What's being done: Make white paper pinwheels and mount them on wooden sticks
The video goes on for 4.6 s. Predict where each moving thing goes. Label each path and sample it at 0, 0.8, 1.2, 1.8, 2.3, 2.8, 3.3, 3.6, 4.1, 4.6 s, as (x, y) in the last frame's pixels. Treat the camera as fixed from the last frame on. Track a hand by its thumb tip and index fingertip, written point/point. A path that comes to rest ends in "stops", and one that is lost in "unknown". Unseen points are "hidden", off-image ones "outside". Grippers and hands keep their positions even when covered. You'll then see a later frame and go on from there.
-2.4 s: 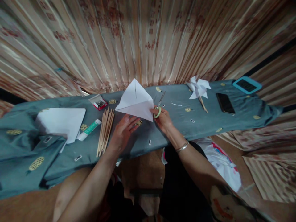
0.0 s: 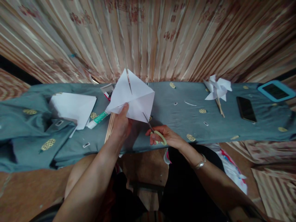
white paper square with diagonal slits: (133, 99) (132, 100) (134, 101) (134, 100) (137, 101) (137, 102) (139, 103) stops
left hand: (128, 103)/(126, 98) (127, 103)/(125, 98) (129, 104)/(128, 98) (129, 105)/(126, 98) (132, 105)/(129, 98) (131, 105)/(129, 98) (133, 106)/(132, 101) stops

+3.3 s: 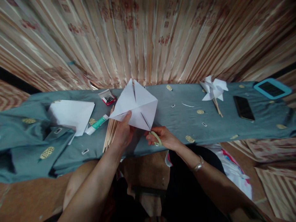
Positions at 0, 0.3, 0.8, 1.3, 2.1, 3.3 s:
white paper square with diagonal slits: (136, 107) (137, 107) (136, 107) (136, 107) (137, 109) (142, 122)
scissors with light green handles: (151, 131) (151, 131) (150, 130) (150, 130) (150, 131) (168, 112)
left hand: (131, 111)/(129, 106) (132, 111)/(131, 106) (131, 110)/(130, 107) (132, 111)/(130, 107) (132, 112)/(132, 109) (136, 122)/(134, 117)
right hand: (143, 139)/(145, 140) (143, 138)/(147, 139) (142, 139)/(147, 140) (142, 138)/(146, 139) (141, 138)/(146, 139) (159, 121)/(161, 113)

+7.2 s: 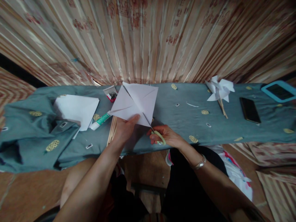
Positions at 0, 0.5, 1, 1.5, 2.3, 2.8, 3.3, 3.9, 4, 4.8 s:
white paper square with diagonal slits: (136, 105) (136, 105) (139, 106) (139, 105) (141, 107) (142, 108) (142, 108) (141, 109) (141, 109) (148, 114)
scissors with light green handles: (154, 130) (154, 130) (154, 130) (154, 129) (155, 129) (155, 129) (155, 129) (155, 129) (155, 129) (178, 115)
left hand: (139, 114)/(135, 107) (140, 114)/(135, 105) (142, 116)/(137, 107) (142, 116)/(137, 107) (144, 118)/(137, 107) (145, 119)/(139, 108) (145, 119)/(140, 111) (145, 119)/(140, 111) (145, 119)/(139, 111) (152, 122)/(148, 117)
right hand: (147, 139)/(148, 138) (147, 139)/(149, 138) (147, 139)/(149, 138) (147, 139)/(149, 138) (146, 138)/(148, 137) (146, 137)/(150, 137) (146, 137)/(151, 137) (146, 138)/(151, 136) (147, 138)/(151, 136) (177, 122)/(183, 112)

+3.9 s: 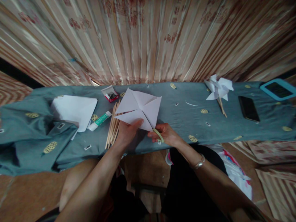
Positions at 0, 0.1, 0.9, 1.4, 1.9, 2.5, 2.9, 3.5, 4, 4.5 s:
white paper square with diagonal slits: (140, 109) (140, 109) (147, 114) (150, 117) stops
scissors with light green handles: (154, 129) (154, 129) (176, 114) stops
green and white glue stick: (101, 120) (101, 120) (101, 120) (101, 120) (101, 120) (101, 120) (108, 116) (161, 113) (160, 113) (166, 106)
white glue stick cap: (92, 127) (92, 127) (92, 127) (92, 127) (92, 127) (92, 127) (98, 124) (110, 126) (100, 118) (101, 117)
left hand: (144, 119)/(138, 111) (144, 119)/(138, 111) (151, 122)/(147, 116) (138, 124)/(137, 111) (147, 126)/(150, 119) (101, 125)/(98, 117) (109, 123)/(107, 117) (120, 127)/(118, 124) (106, 118)/(102, 111) (152, 131)/(154, 123)
right hand: (145, 138)/(150, 136) (145, 138)/(150, 136) (176, 121)/(182, 111) (180, 116)/(180, 115) (156, 119)/(150, 116) (155, 117)/(151, 112) (149, 118)/(146, 114) (162, 105)/(158, 111) (162, 103)/(157, 111) (160, 108)/(161, 108)

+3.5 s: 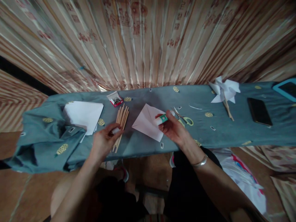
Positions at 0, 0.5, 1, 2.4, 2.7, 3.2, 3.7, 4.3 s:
green and white glue stick: (163, 118) (163, 118) (168, 111) (158, 115) (156, 115) (155, 117) (156, 118) (157, 118)
white glue stick cap: (115, 130) (106, 122) stops
left hand: (124, 131)/(122, 128) (112, 122)/(108, 115) (155, 135)/(158, 127) (157, 137)/(159, 128) stops
right hand: (164, 110)/(160, 116) (164, 108)/(160, 116) (163, 112)/(164, 113) (153, 119)/(155, 119) (152, 119)/(154, 119) (152, 120)/(153, 118) (152, 121)/(153, 119) (154, 122)/(155, 118)

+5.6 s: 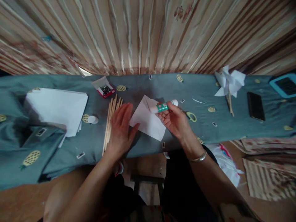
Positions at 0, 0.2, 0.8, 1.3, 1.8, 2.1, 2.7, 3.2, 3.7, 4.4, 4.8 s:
green and white glue stick: (163, 107) (160, 108) (153, 114) (141, 121) (139, 122) (137, 124) (97, 116) (96, 119) stops
white glue stick cap: (93, 120) (94, 119) (95, 118) (119, 122) (120, 124) (123, 126) (83, 124) (86, 127) stops
left hand: (139, 124)/(135, 105) (115, 119)/(107, 102) (99, 120)/(95, 112) (123, 127)/(119, 118) (124, 128)/(120, 119) (126, 130)/(122, 120) (94, 120)/(91, 115) (140, 139)/(143, 132) (151, 135)/(152, 133) (151, 131)/(153, 127) (150, 130)/(153, 127)
right hand: (167, 101)/(160, 105) (162, 104)/(156, 106) (154, 111)/(153, 112) (145, 122)/(144, 117) (142, 125)/(142, 119) (139, 127)/(139, 122) (156, 115)/(153, 112) (165, 124)/(159, 122) (166, 128)/(159, 124) (156, 125)/(156, 126) (156, 123)/(156, 125)

